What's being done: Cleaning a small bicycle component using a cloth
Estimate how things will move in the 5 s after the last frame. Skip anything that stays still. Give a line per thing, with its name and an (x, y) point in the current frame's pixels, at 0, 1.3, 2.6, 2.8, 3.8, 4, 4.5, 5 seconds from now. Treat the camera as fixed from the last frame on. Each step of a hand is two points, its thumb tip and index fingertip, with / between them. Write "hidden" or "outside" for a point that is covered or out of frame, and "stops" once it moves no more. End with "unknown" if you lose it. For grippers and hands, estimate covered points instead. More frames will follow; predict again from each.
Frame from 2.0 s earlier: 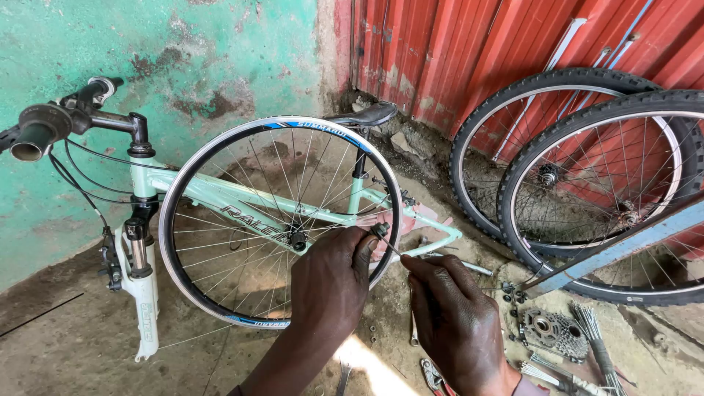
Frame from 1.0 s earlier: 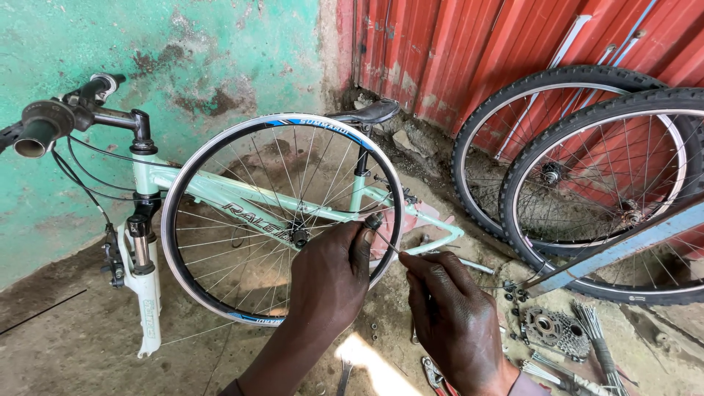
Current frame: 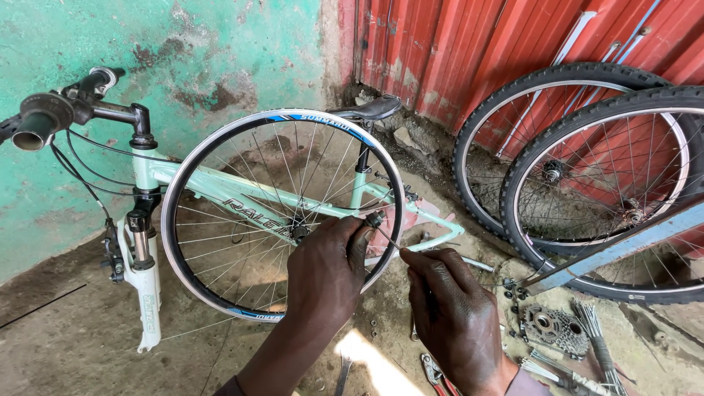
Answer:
left hand: (366, 232)/(363, 234) (364, 232)/(360, 248) (363, 233)/(362, 236) (365, 233)/(361, 240) (364, 241)/(360, 244) (364, 234)/(362, 239) (367, 238)/(363, 245) (366, 243)/(367, 237)

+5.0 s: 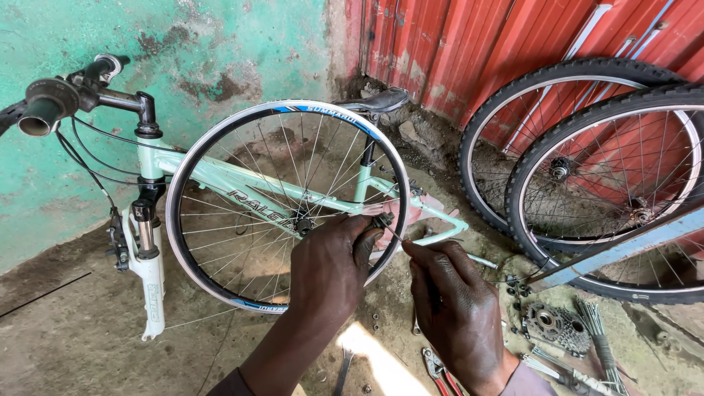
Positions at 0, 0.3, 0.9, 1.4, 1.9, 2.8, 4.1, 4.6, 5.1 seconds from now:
dark metal wheel axle with cone nut: (381, 222) (382, 225) (374, 250) (336, 232) (363, 294) (391, 276) (372, 214) (370, 205) (362, 196)
thin metal spoke pick: (397, 236) (385, 237) (407, 239) (408, 268) outside (417, 236) hidden (472, 226) (488, 217)
dirty brown cloth: hidden hidden hidden outside outside (427, 264) (427, 280) (429, 268) (429, 279)
left hand: (372, 236)/(372, 230) (370, 238)/(372, 239) (388, 232)/(390, 241) (360, 226)/(357, 236) (386, 291)/(394, 277) (402, 254)/(420, 214) (400, 216)/(401, 223) (389, 206)/(380, 232) (378, 193)/(375, 228)
right hand: (415, 269)/(409, 247) (406, 271)/(398, 253) (429, 252)/(414, 240) (427, 282)/(411, 273) outside (405, 242)/(406, 235) (421, 240)/(436, 225) (444, 227)/(432, 244) (477, 203)/(441, 247)

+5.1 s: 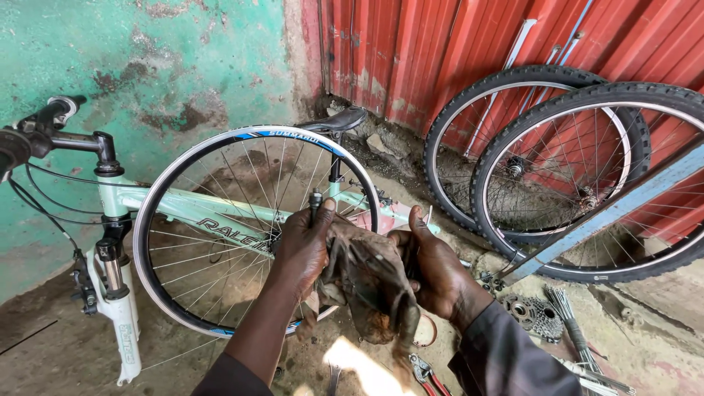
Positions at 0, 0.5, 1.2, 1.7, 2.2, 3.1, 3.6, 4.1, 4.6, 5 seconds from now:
dark metal wheel axle with cone nut: (315, 209) (382, 249) (272, 205) (232, 200) (186, 194) (340, 233) (329, 228) (298, 218) (286, 213) (293, 215)
thin metal spoke pick: (429, 216) hidden hidden (365, 273) (347, 277) (402, 242) (422, 221) (390, 242) (385, 250) (387, 251)
dirty brown cloth: (368, 277) (404, 295) (331, 268) (294, 233) (284, 263) (377, 307) (361, 287) (338, 289) (329, 286) (351, 304)
left hand: (329, 205)/(331, 238) (393, 248)/(396, 275) (285, 189)/(290, 213) (224, 187)/(253, 184) (197, 177)/(221, 192) (359, 254)/(359, 250) (354, 226)/(352, 236) (324, 210)/(326, 226) (311, 201)/(313, 209) (319, 206)/(317, 216)
right hand: (418, 204)/(391, 249) (408, 208)/(401, 220) (374, 261)/(369, 267) (348, 311)/(346, 303) (329, 306)/(325, 305) (376, 280)/(393, 285) (414, 212)/(386, 240) (375, 257)/(349, 268) (362, 269)/(355, 259) (367, 275)/(347, 271)

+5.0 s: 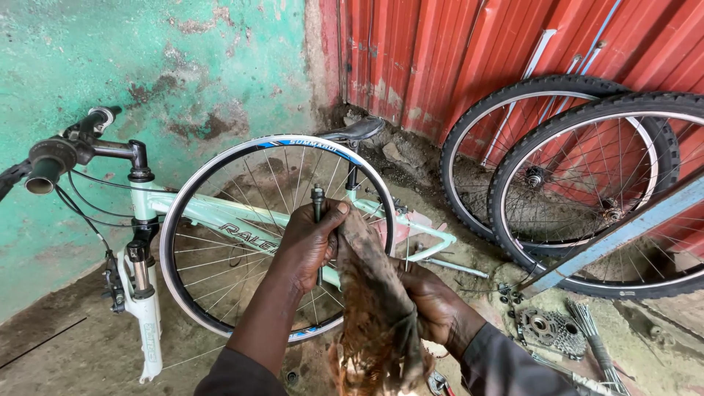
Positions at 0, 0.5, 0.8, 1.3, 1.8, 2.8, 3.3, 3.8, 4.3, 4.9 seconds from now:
dark metal wheel axle with cone nut: (319, 218) (347, 222) (338, 215) (359, 230) (367, 241) (382, 261) (380, 258) (378, 255) hidden hidden
thin metal spoke pick: (407, 255) (416, 245) (422, 252) (425, 240) (428, 226) (422, 237) (419, 242) (425, 238) (413, 240) hidden
dirty brown cloth: (374, 303) (373, 299) (372, 298) (397, 278) (400, 272) (404, 266) (400, 291) (398, 285) (392, 275) (399, 265)
left hand: (344, 209)/(341, 219) (379, 229)/(370, 238) (365, 221)/(361, 228) (374, 232)/(374, 248) (381, 266)/(382, 258) (378, 265)/(380, 274) (350, 269)/(379, 258) (377, 259)/(370, 252) (356, 257)/(369, 245) (388, 268)/(389, 282)
right hand: (387, 278)/(367, 274) (405, 251)/(374, 261) (393, 267)/(381, 257) (407, 250)/(394, 250) (401, 236)/(381, 246) (405, 279)/(401, 265) (403, 258)/(393, 252) (397, 252)/(388, 244) (389, 257)/(385, 253) (399, 254)/(393, 244)

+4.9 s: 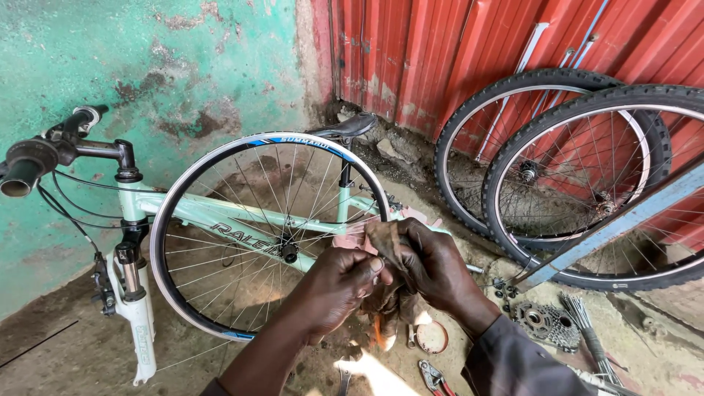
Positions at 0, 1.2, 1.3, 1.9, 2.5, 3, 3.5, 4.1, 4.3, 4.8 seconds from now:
dark metal wheel axle with cone nut: hidden (385, 244) (390, 239) (378, 238) (346, 245) (356, 273) (390, 272) (363, 247) (346, 239) (312, 232)
thin metal spoke pick: hidden (455, 229) (448, 231) (436, 246) (410, 260) (389, 272) (489, 227) (426, 274) (409, 287) (396, 276)
dirty brown cloth: (391, 264) (411, 282) (406, 287) (390, 298) (406, 287) (386, 336) (415, 293) (387, 292) (371, 287) (354, 270)
left hand: (379, 267)/(381, 281) (381, 256)/(399, 276) (392, 263)/(399, 282) (373, 261)/(371, 262) (332, 224)/(356, 227) (351, 243)/(368, 247) (387, 281)/(393, 303) (375, 251)/(373, 265) (360, 232)/(361, 252) (320, 224)/(332, 229)
right hand: (390, 252)/(384, 242) (417, 234)/(398, 247) (398, 250)/(395, 248) (395, 256)/(380, 266) (410, 258)/(400, 243) (359, 284)/(362, 285) (436, 234)/(435, 231) (433, 258)/(424, 283) (388, 323)/(391, 313) (375, 312)/(377, 298)

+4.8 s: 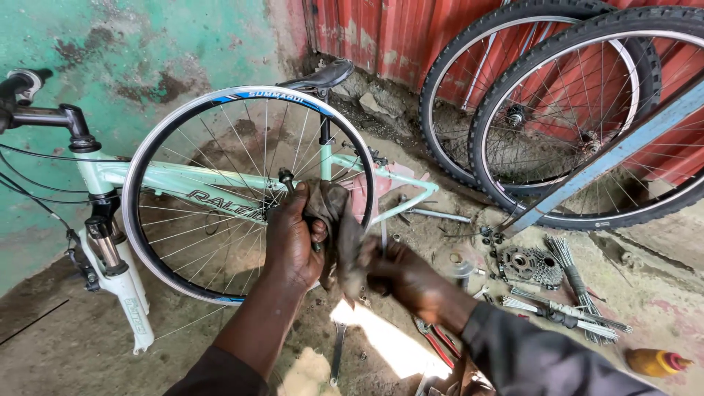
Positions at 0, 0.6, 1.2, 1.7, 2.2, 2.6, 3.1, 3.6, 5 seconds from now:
dark metal wheel axle with cone nut: (293, 196) (299, 197) (305, 198) (284, 196) (307, 208) (338, 209) (341, 201) (345, 190) (342, 202)
thin metal spoke pick: (384, 236) (488, 172) (388, 229) (418, 202) hidden hidden hidden hidden hidden
dirty brown cloth: (340, 233) (370, 220) (339, 236) (352, 249) (342, 259) (348, 252) (372, 251) (379, 270) (372, 253)
left hand: (300, 187)/(314, 191) (331, 189)/(335, 212) (302, 182)/(310, 199) (304, 202)/(302, 206) (322, 217)/(318, 223) (346, 219)/(344, 232) (350, 219)/(347, 206) (354, 200)/(351, 208) (331, 190)/(355, 198)
right hand: (364, 274)/(365, 260) (446, 168)/(434, 165) (360, 254)/(354, 246) (389, 219)/(389, 225) (407, 303)/(407, 300) (380, 270)/(385, 261) (389, 225)/(390, 223) (374, 266)/(369, 267) (359, 261)/(360, 239)

